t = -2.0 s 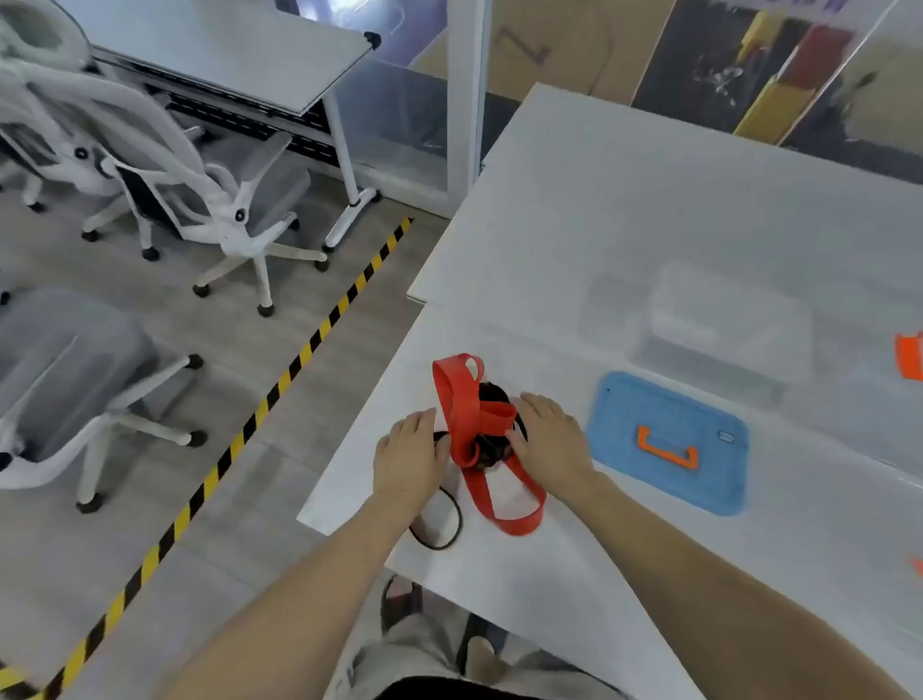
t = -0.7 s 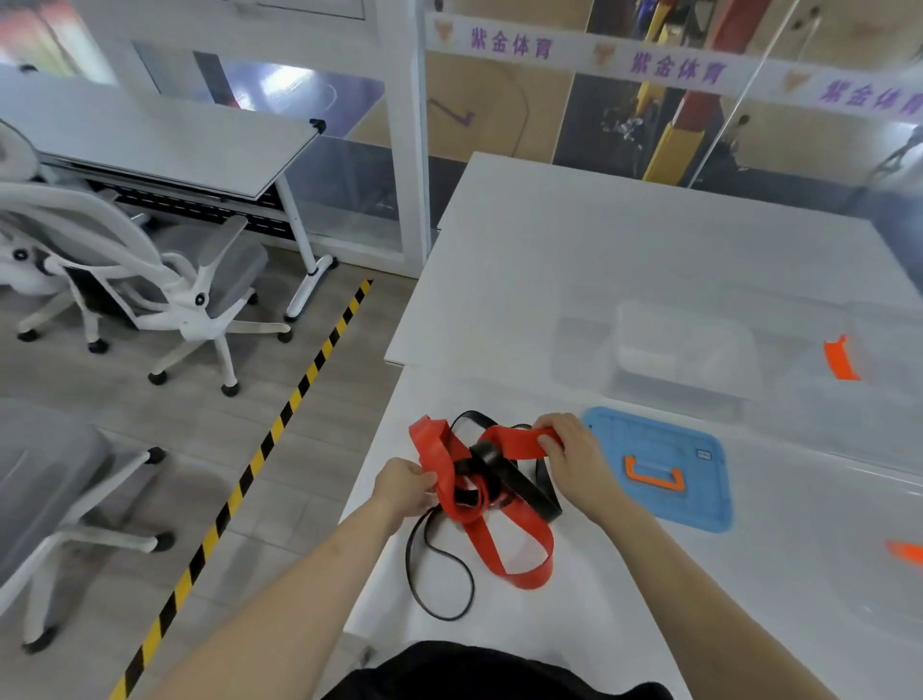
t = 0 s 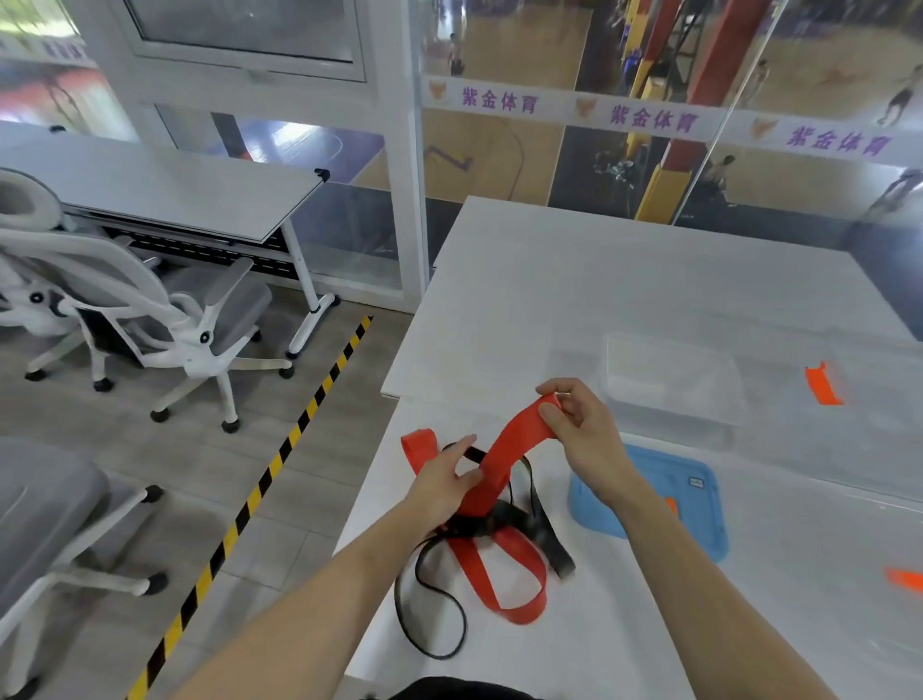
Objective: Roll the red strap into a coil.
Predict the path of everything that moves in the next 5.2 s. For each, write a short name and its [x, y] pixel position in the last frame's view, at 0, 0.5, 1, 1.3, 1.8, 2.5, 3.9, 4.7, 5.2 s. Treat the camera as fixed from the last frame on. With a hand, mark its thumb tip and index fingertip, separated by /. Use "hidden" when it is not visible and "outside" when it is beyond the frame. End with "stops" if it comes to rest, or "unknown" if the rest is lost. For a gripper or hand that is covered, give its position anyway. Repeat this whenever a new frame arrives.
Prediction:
red strap: [483, 498] [480, 486] [459, 493] [451, 486] [465, 473] [463, 470] [473, 426] [458, 370] [512, 390]
black strap: [487, 527] [483, 522] [469, 534] [463, 531] [455, 528] [447, 536] [480, 528] [457, 526] [467, 521]
left hand: [479, 469]/[476, 440] [467, 476]/[471, 484] [439, 458]/[441, 460] [428, 451]/[429, 455] [458, 430]/[465, 388] [442, 371]/[454, 365] [450, 375]/[466, 367] [395, 337]/[431, 325] [449, 384]/[479, 439]
right hand: [546, 407]/[536, 395] [563, 391]/[567, 385] [474, 482]/[465, 477] [469, 489]/[462, 483] [483, 417]/[486, 404] [463, 435]/[474, 395] [481, 449]/[484, 416] [462, 418]/[477, 387] [510, 419]/[525, 378]

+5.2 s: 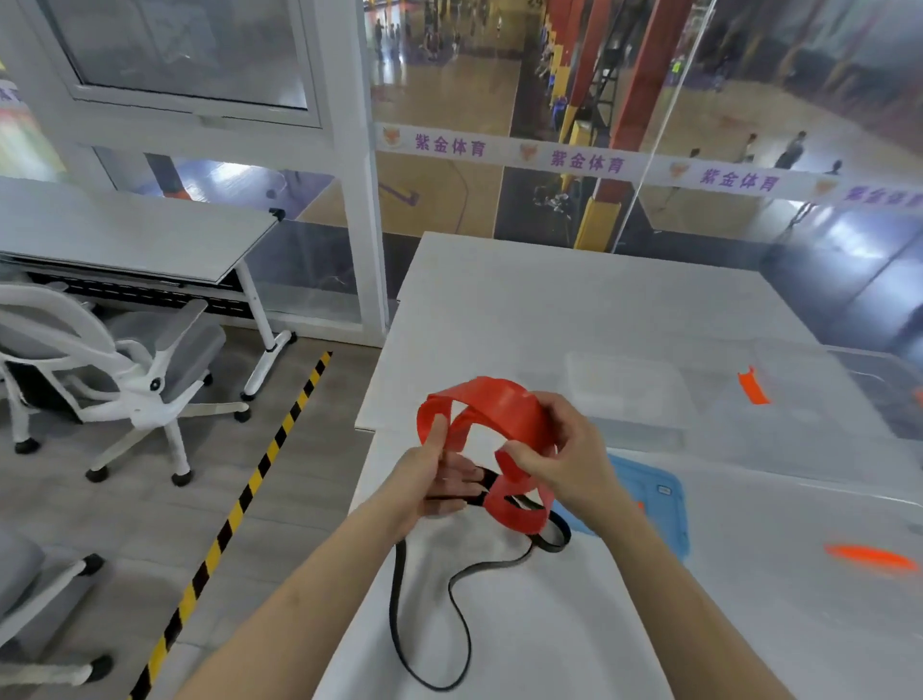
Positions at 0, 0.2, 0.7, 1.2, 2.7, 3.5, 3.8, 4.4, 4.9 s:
red strap: [502, 419] [544, 466] [678, 561] [718, 650] [684, 678] stops
black strap: [469, 548] [470, 541] [469, 529] [469, 529] [469, 529] [458, 535] [443, 527] [434, 540] [440, 549]
left hand: [445, 417]/[475, 468] [470, 452]/[470, 477] [603, 560]/[596, 545] [638, 625]/[639, 601] [451, 642]/[448, 605] [419, 655]/[417, 605] [395, 597]/[397, 558] [395, 590]/[400, 572] [398, 601]/[410, 588]
right hand: [507, 445]/[518, 406] [553, 487]/[569, 443] [695, 609]/[707, 566] outside/[680, 669] [521, 627]/[512, 609] [490, 597]/[485, 595] [475, 539]/[470, 523] [474, 536]/[472, 532] [469, 549]/[472, 542]

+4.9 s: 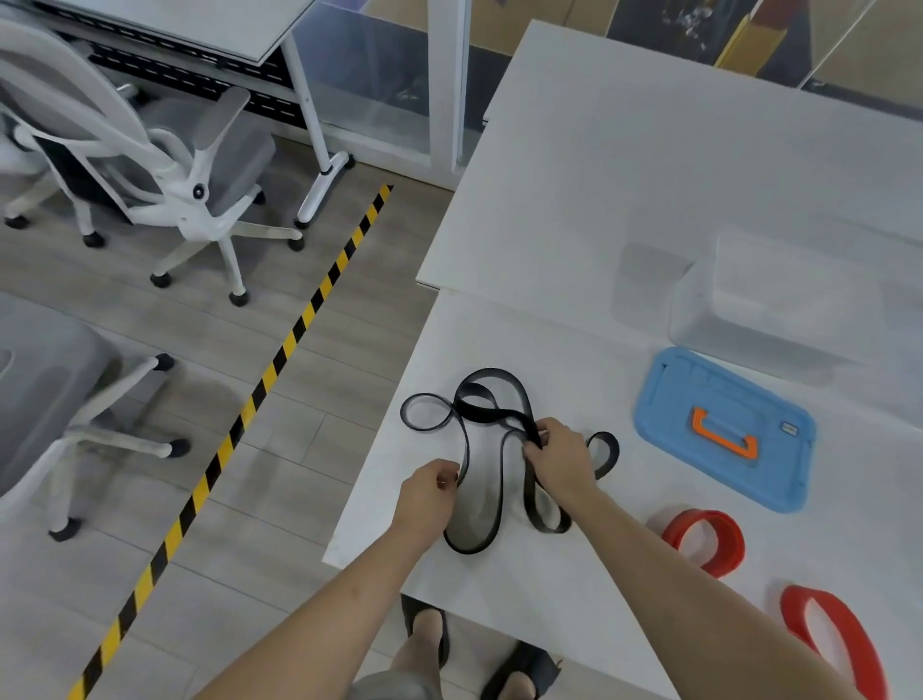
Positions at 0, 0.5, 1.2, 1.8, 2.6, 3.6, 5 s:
black strap: [498, 440] [469, 433] [498, 424] outside outside outside outside
left hand: [443, 483]/[457, 470] [435, 492]/[448, 479] [435, 445]/[429, 410] outside/[896, 647] outside outside [871, 688]/[846, 621]
right hand: [530, 444]/[534, 435] [442, 450]/[493, 422] [531, 444]/[533, 419] outside outside outside outside

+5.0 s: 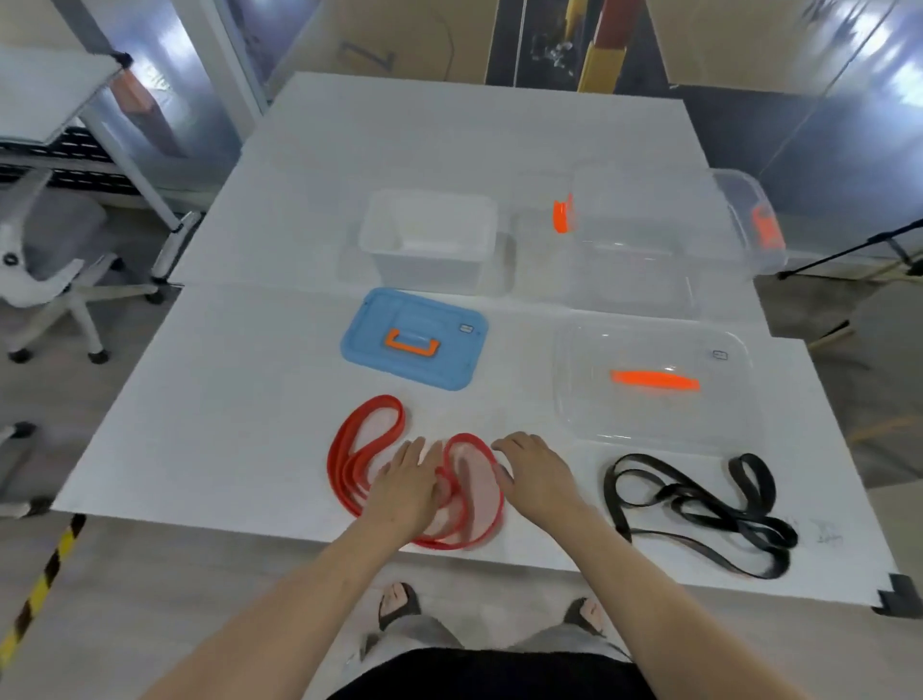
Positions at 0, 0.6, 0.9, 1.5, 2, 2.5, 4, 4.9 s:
red strap: [411, 473] [399, 477] [400, 483] [400, 449] [340, 421] [260, 388] [269, 355] [269, 330]
left hand: [438, 480]/[435, 441] [382, 489]/[389, 456] [377, 503]/[383, 470] [362, 363]/[360, 340] [315, 299]/[328, 285] [225, 241]/[242, 230] [262, 288]/[248, 274] [249, 270]/[243, 241]
right hand: [496, 464]/[496, 448] [442, 503]/[476, 441] [476, 484]/[478, 477] [435, 391]/[438, 388] [350, 368]/[367, 368] [257, 350]/[288, 329] [272, 289]/[276, 274] [299, 268]/[285, 237]

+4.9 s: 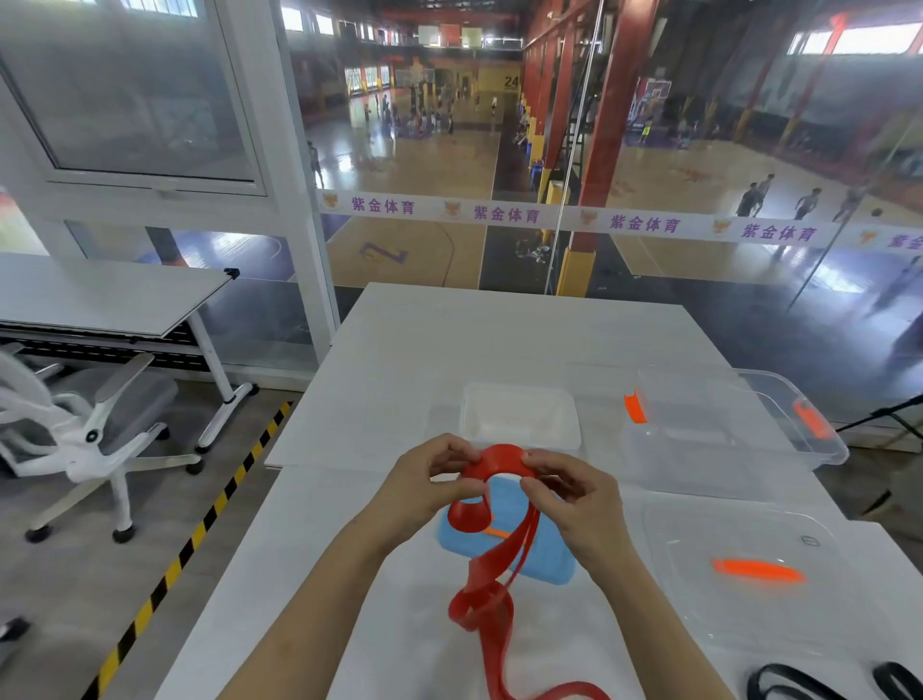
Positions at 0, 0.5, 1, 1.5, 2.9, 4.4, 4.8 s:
red strap: [496, 541] [493, 539] [501, 542] [501, 536] [500, 498] [495, 511] [490, 528]
left hand: [483, 486]/[479, 461] [484, 486]/[475, 462] [489, 504]/[495, 463] [481, 483]/[491, 455] [461, 471]/[471, 450] [485, 502]/[486, 449] [488, 513]/[495, 475]
right hand: [524, 483]/[525, 461] [514, 487]/[514, 467] [529, 483]/[532, 463] [527, 498]/[527, 476] [523, 478]/[526, 454] [517, 499]/[523, 477] [503, 513]/[510, 483]

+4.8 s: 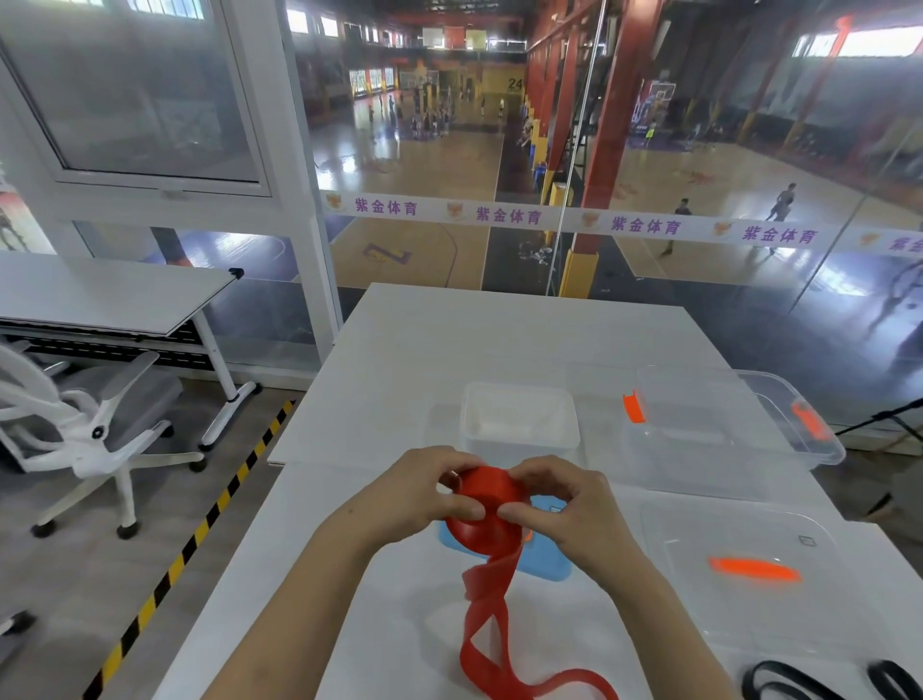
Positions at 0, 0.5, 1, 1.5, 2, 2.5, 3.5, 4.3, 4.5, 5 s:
red strap: [487, 520] [492, 478] [505, 427] [535, 395] [542, 394] [555, 388] [533, 406] [539, 429] [533, 439] [554, 414]
left hand: [485, 506]/[493, 469] [474, 456]/[481, 425] [471, 411]/[483, 380] [497, 393]/[509, 376] [528, 368]/[539, 336] [536, 388]/[543, 345] [535, 400]/[544, 350] [539, 407]/[540, 358] [542, 440]/[541, 393] [536, 384]/[547, 365]
right hand: [500, 505]/[507, 477] [507, 505]/[515, 459] [526, 426]/[535, 393] [559, 390]/[560, 367] [558, 384]/[556, 357] [574, 387]/[578, 358] [547, 405]/[549, 372] [552, 426]/[552, 389] [543, 438]/[542, 402] [571, 431]/[574, 390]

